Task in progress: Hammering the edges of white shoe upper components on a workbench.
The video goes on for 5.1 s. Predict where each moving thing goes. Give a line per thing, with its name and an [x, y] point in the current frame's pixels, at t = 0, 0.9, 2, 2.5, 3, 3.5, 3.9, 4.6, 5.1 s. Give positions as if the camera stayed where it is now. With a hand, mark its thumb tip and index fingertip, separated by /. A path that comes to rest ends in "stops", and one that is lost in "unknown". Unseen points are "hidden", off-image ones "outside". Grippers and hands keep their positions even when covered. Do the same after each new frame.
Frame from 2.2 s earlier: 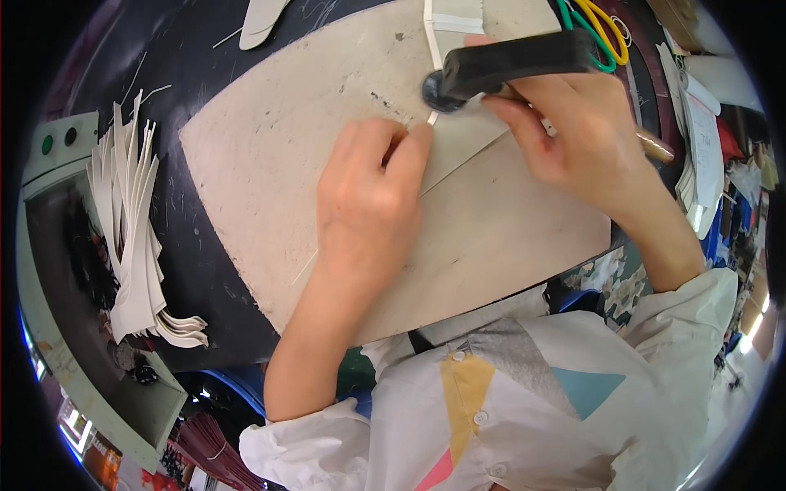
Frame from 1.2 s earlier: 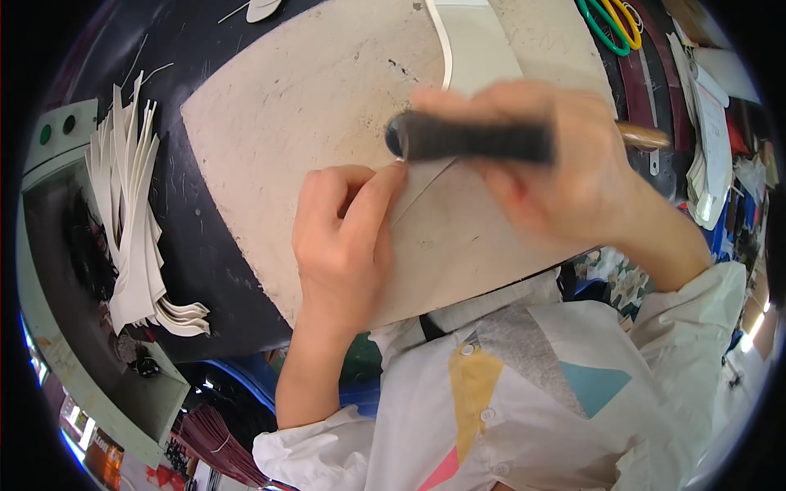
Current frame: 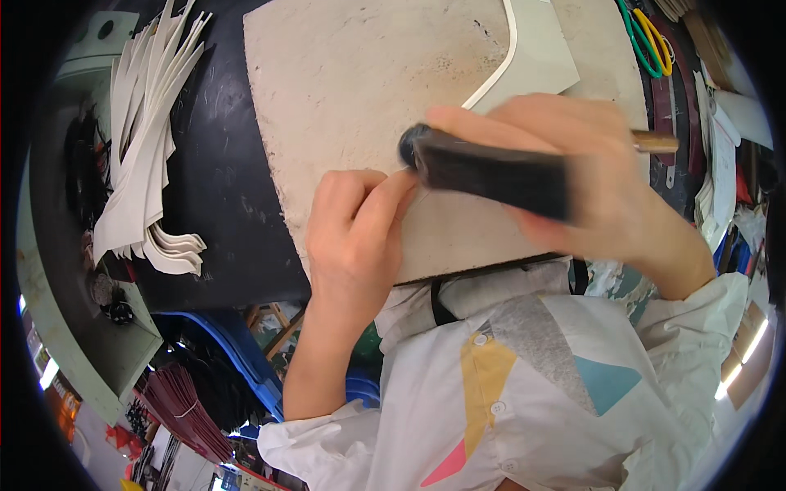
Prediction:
black hammer with wooden handle: [497, 174] [497, 94] [466, 234] [420, 284] [616, 53] [625, 106] [653, 88] [619, 47] [619, 50]
white curved shoe upper piece: [528, 71] [537, 38] [528, 63] [526, 65] [484, 89] [522, 77] [543, 71] [403, 121] [391, 147]
left hand: [392, 206]/[407, 179] [387, 216]/[410, 173] [367, 259]/[374, 224] [407, 274]/[392, 262] [284, 241]/[272, 206] unknown
right hand: [499, 149]/[441, 106] [517, 148]/[443, 94] [460, 193]/[380, 160] [415, 231]/[333, 207] [581, 77]/[585, 28] [604, 111]/[604, 78] [636, 93]/[636, 54] [617, 71]/[604, 39] [610, 81]/[593, 43]

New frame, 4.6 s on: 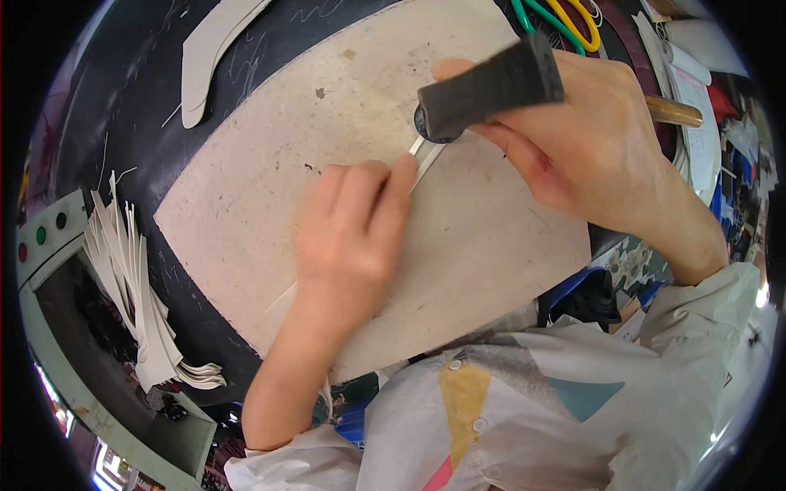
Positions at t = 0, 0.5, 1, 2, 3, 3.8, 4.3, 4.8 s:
black hammer with wooden handle: [494, 88] [491, 98] [479, 122] [443, 129] [406, 169] [385, 258] [361, 293] [353, 323]
white curved shoe upper piece: [285, 309] [286, 328] [376, 272] [364, 356] [364, 350] [364, 340] stops
left hand: [388, 201]/[402, 162] [383, 225]/[390, 186] [365, 259]/[371, 221] [357, 218]/[367, 193] [340, 263]/[334, 237] [332, 299]/[332, 272] [326, 320]/[322, 295] [331, 333]/[323, 320]
right hand: [501, 122]/[462, 97] [493, 144]/[444, 119] [477, 163]/[427, 136] [438, 136]/[377, 114] [428, 199]/[361, 193] [400, 248]/[328, 243] [382, 279]/[308, 271] [368, 300]/[296, 301]

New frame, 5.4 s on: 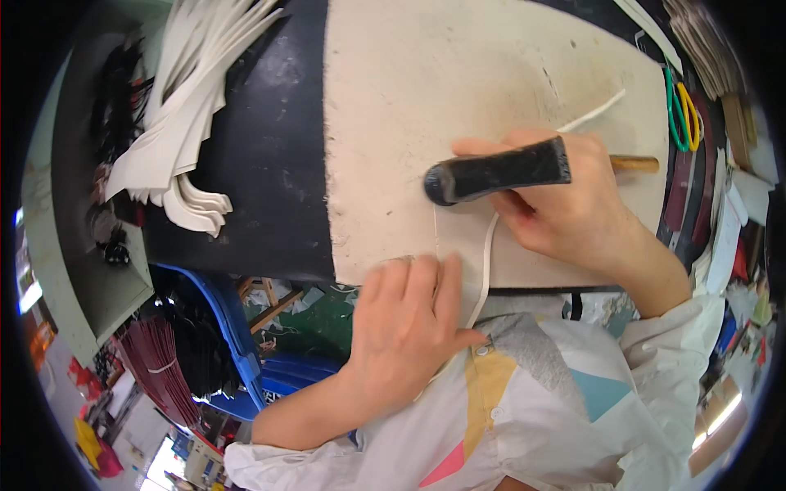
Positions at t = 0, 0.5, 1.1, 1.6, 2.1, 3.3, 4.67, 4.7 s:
black hammer with wooden handle: [506, 171] [607, 114] [579, 126] [597, 144] [739, 181] [598, 118] [590, 106] [591, 107]
white curved shoe upper piece: [464, 233] [168, 150] hidden hidden hidden hidden hidden hidden
white curved shoe upper piece: outside outside outside hidden [599, 238] [555, 197] [557, 202] [560, 203]
left hand: [471, 319]/[448, 268] [102, 167]/[108, 167] outside unknown
right hand: [511, 187]/[465, 153] [590, 125]/[588, 93] [566, 134]/[565, 84] [596, 161]/[597, 118] [717, 179]/[727, 169] [597, 154]/[584, 123] [588, 141]/[586, 122] [589, 141]/[585, 121]

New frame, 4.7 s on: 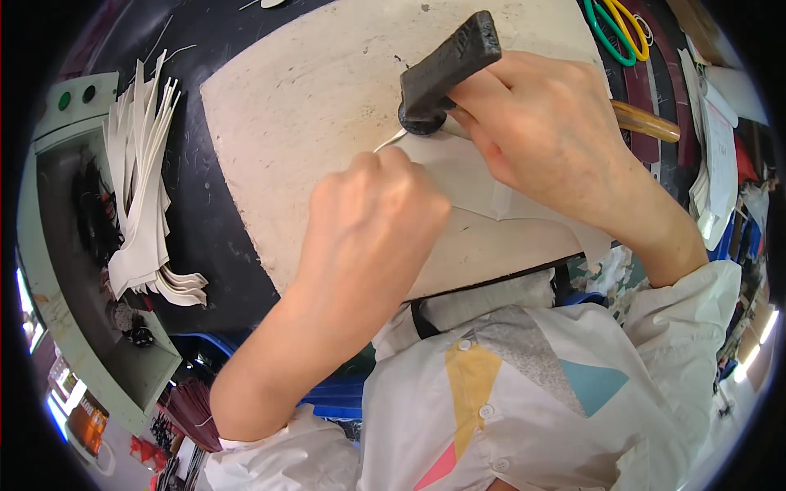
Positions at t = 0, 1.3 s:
black hammer with wooden handle: [451, 66] [486, 86]
left hand: [385, 207]/[392, 199] [381, 165]/[378, 143]

